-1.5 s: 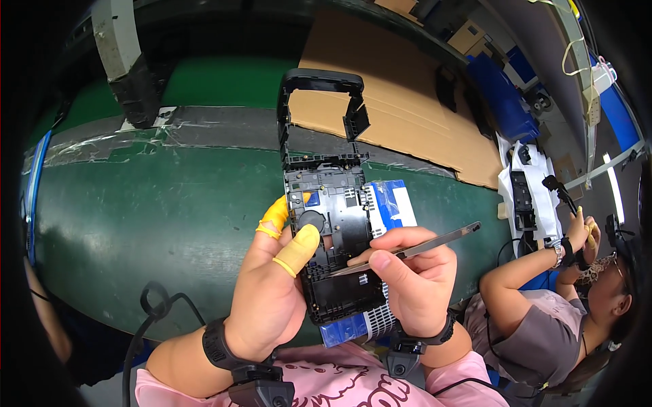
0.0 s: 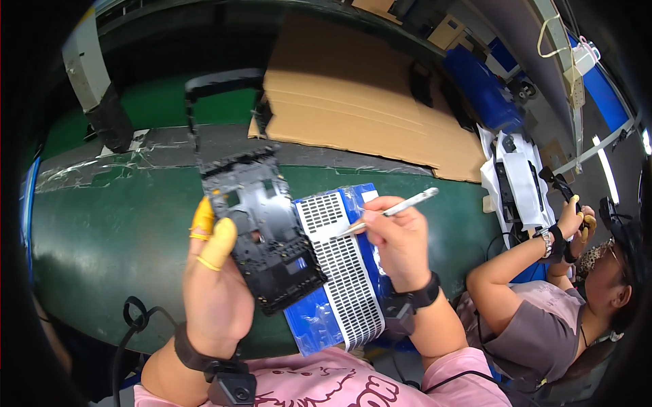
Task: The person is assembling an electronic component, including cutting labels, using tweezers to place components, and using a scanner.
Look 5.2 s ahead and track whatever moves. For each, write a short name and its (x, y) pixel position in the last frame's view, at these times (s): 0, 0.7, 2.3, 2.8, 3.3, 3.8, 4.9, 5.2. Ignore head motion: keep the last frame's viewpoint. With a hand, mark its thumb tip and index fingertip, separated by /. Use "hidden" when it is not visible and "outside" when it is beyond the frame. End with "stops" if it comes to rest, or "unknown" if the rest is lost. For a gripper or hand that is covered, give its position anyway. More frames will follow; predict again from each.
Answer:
black plastic housing frame: (250, 203) (229, 232) (370, 197) (370, 197) (370, 197) (238, 101) hidden hidden
metal tweezers: (392, 211) (366, 245) (317, 371) (304, 371) (293, 371) (336, 367) hidden hidden
left hand: (223, 218)/(229, 187) (259, 245)/(268, 203) (223, 110)/(231, 96) (234, 375)/(240, 352) (242, 398)/(249, 391) (211, 142)/(207, 121) (420, 104)/(420, 98) (429, 110)/(429, 109)
right hand: (370, 216)/(369, 206) (335, 251)/(335, 231) (321, 385)/(330, 381) (317, 363)/(315, 359) (301, 383)/(301, 369) (347, 373)/(337, 373) (432, 366)/(429, 365) (392, 356)/(388, 358)

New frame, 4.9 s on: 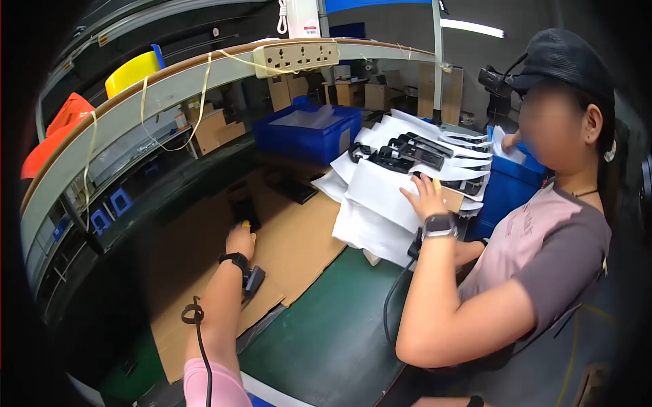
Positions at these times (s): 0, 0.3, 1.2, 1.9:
black plastic housing frame: (243, 208) (253, 212) (242, 228) (208, 304)
left hand: (253, 236)/(250, 230) (263, 233)/(264, 229) (250, 247)/(246, 242) (197, 309)/(192, 306)

